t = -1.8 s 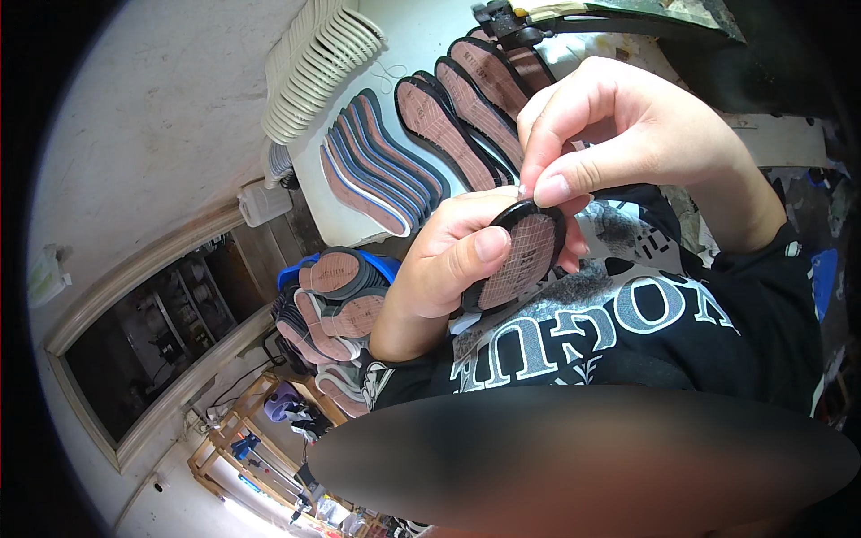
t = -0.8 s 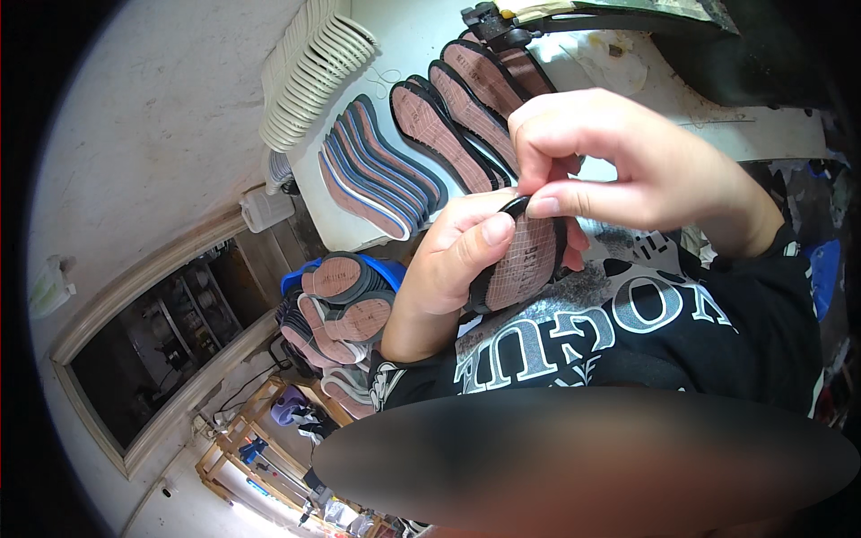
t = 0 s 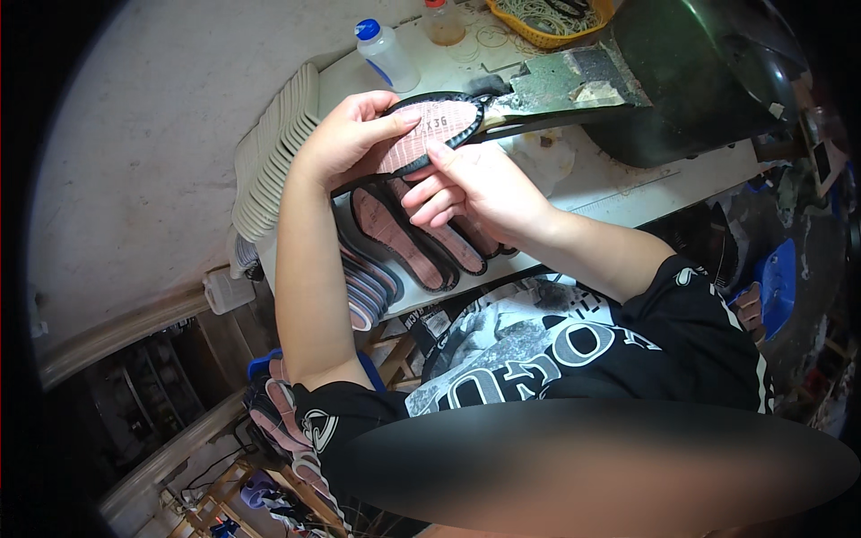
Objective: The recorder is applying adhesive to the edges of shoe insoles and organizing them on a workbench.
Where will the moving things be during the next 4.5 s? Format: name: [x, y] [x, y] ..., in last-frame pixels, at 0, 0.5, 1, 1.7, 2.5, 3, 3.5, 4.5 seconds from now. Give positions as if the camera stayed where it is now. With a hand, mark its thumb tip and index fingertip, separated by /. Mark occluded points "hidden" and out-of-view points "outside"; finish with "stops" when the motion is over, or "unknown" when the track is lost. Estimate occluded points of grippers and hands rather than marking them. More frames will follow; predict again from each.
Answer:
pink insole with dark edging: [420, 137] [313, 267] [394, 222] stops
pink insole with dark edging and white chalk number: hidden hidden [318, 267] [333, 259] [435, 216] [451, 163] [471, 109] [425, 73]
white plastic bottle with blue cap: [387, 58] [387, 58] [387, 58] [387, 58] [387, 58] [387, 58] [387, 58] [395, 9]
left hand: [416, 118]/[425, 117] [278, 240]/[296, 232] [370, 284]/[339, 274] [344, 274]/[338, 285] [395, 173]/[396, 144] [394, 95]/[393, 92] [413, 52]/[426, 59] [396, 23]/[377, 15]
right hand: [434, 145]/[415, 184] [509, 240]/[498, 259] [442, 338]/[457, 343] [376, 325]/[351, 261] [460, 210]/[444, 214] [498, 164]/[499, 192] [520, 143]/[499, 174] [469, 104]/[445, 126]

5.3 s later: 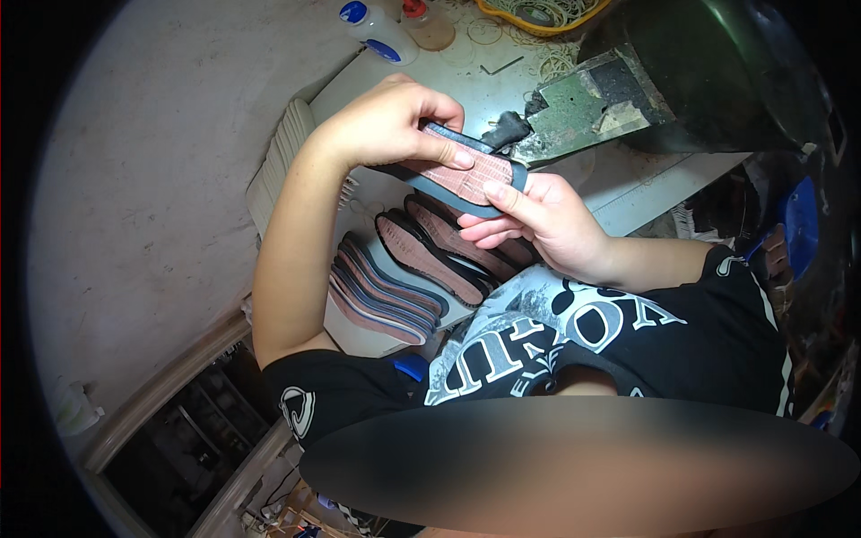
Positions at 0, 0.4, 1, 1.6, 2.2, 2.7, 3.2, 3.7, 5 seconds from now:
pink insole with dark edging and white chalk number: [444, 169] [433, 199] [512, 259] [480, 189] [467, 179] [450, 184] [474, 253] [503, 236] [454, 302]
left hand: [466, 170]/[440, 146] [467, 181]/[428, 180] [497, 198]/[479, 246] [467, 180]/[449, 165] [456, 164]/[386, 121] [440, 173]/[424, 156] [477, 224]/[454, 236] [503, 237]/[470, 257] [441, 334]/[432, 316]
right hand: [495, 188]/[468, 200] [499, 179]/[474, 206] [525, 230]/[516, 239] [508, 233]/[498, 238] [482, 229]/[467, 234] [480, 191]/[459, 206] [502, 233]/[489, 239] [518, 254]/[518, 258] [497, 312]/[499, 305]

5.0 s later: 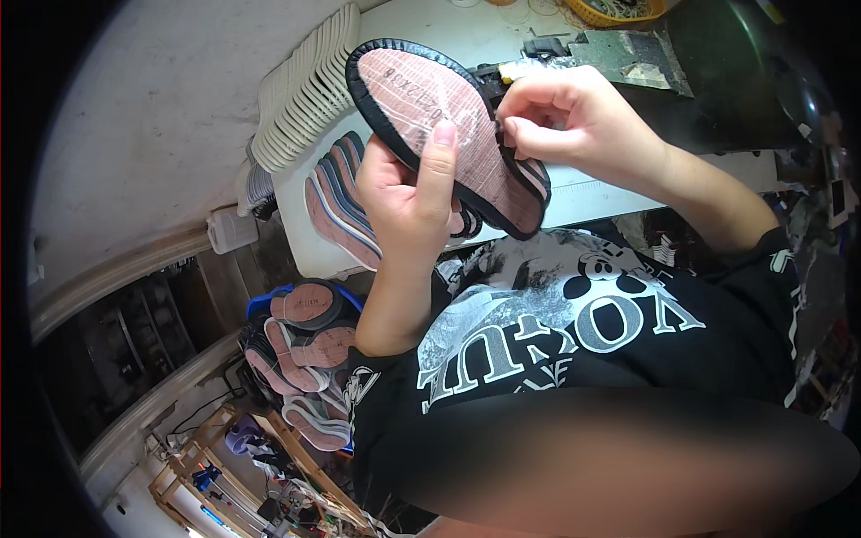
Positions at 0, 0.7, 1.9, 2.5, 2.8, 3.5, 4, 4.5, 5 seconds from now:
pink insole with dark edging and white chalk number: [451, 141] [510, 128] [398, 169] stops
left hand: [439, 124]/[434, 112] [486, 83]/[458, 80] [411, 268]/[377, 246] [434, 237]/[408, 217] [433, 232]/[413, 223] [435, 231]/[416, 227] [438, 238]/[416, 224] [431, 231]/[396, 210] [431, 237]/[397, 215]
right hand: [506, 131]/[505, 137] [556, 185]/[543, 209] [398, 242]/[431, 280] [427, 222]/[428, 237] [434, 220]/[442, 229] [431, 221]/[426, 249] [428, 214]/[427, 253] [431, 213]/[438, 220] [431, 220]/[439, 218]

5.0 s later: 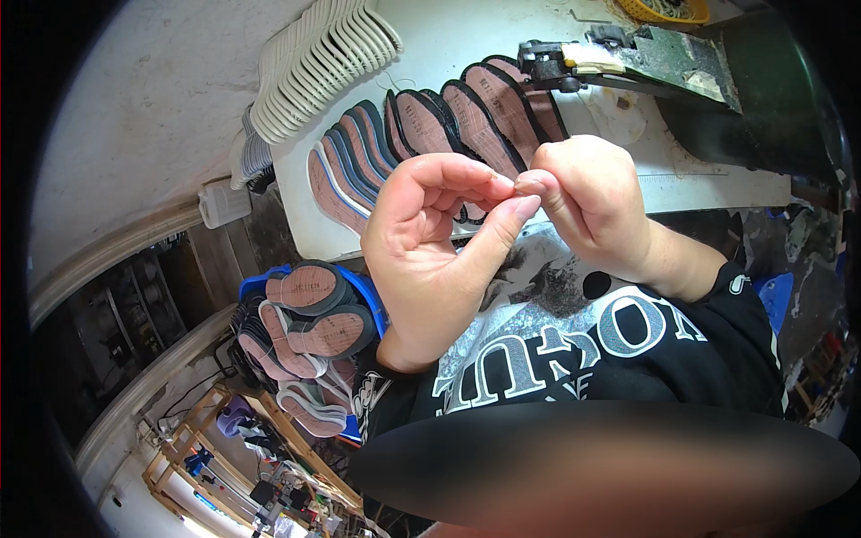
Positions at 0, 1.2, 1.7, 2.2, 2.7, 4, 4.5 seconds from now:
pink insole with dark edging and white streaks: hidden [379, 177] [380, 193] [450, 185] [573, 150] [615, 54] [594, 10]
left hand: [525, 208]/[486, 175] [352, 256]/[337, 245] [388, 211]/[327, 206] [379, 175]/[395, 139] [560, 118]/[549, 77] outside outside
right hand: [519, 187]/[522, 186] [424, 198]/[427, 196] [386, 198]/[395, 193] [489, 217]/[504, 202] [604, 183]/[565, 150] [669, 119]/[637, 137] [623, 29]/[588, 53]

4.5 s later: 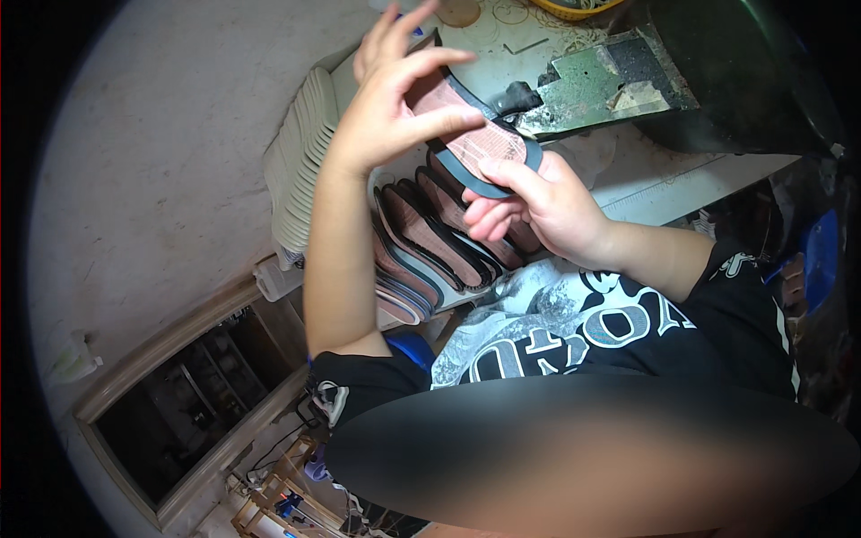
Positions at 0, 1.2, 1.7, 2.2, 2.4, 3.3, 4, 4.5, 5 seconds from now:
pink insole with dark edging and white streaks: [471, 134] [505, 246] [498, 197] [469, 176] [472, 164] [449, 159] [506, 216] [512, 177] [447, 221]
left hand: [468, 113]/[454, 56] [489, 164]/[469, 207] [459, 122]/[433, 156] [465, 159]/[451, 151] [454, 135]/[406, 117] [453, 143]/[419, 134] [505, 179]/[467, 199] [487, 145]/[454, 182] [403, 212]/[439, 166]
right hand: [491, 161]/[473, 196] [519, 231]/[511, 251] [521, 249]/[509, 239] [487, 224]/[473, 221] [482, 214]/[467, 216] [479, 154]/[462, 175] [520, 219]/[508, 201] [567, 225]/[560, 239] [484, 234]/[498, 276]

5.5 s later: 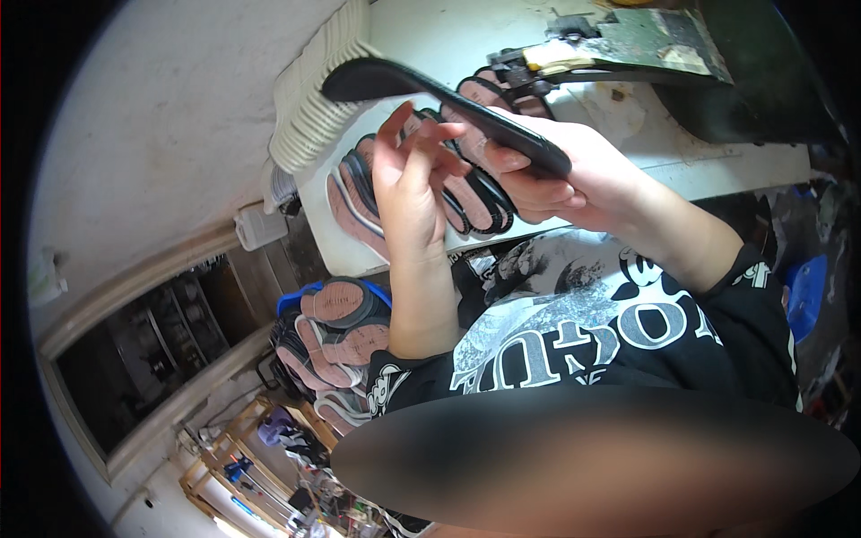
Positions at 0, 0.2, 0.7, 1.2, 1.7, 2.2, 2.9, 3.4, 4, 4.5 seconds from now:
pink insole with dark edging and white streaks: [444, 105] [418, 147] [371, 202] [348, 159] [360, 127] [354, 165] [538, 134] [586, 129] [586, 124] [497, 137]
left hand: [423, 127]/[411, 112] [394, 186]/[367, 175] [359, 199]/[392, 149] [371, 166]/[390, 116] [405, 136]/[402, 100] [415, 191]/[389, 125] [464, 97]/[457, 81] [564, 45]/[550, 86] [558, 29]/[531, 63] [456, 70]/[486, 70]
right hand: [508, 125]/[516, 167] [478, 160]/[486, 198] [425, 205]/[439, 226] [460, 226]/[461, 218] [473, 211]/[478, 211] [497, 162]/[500, 167] [552, 127]/[564, 126] [592, 128]/[571, 149] [587, 91]/[581, 121] [499, 168]/[521, 196]

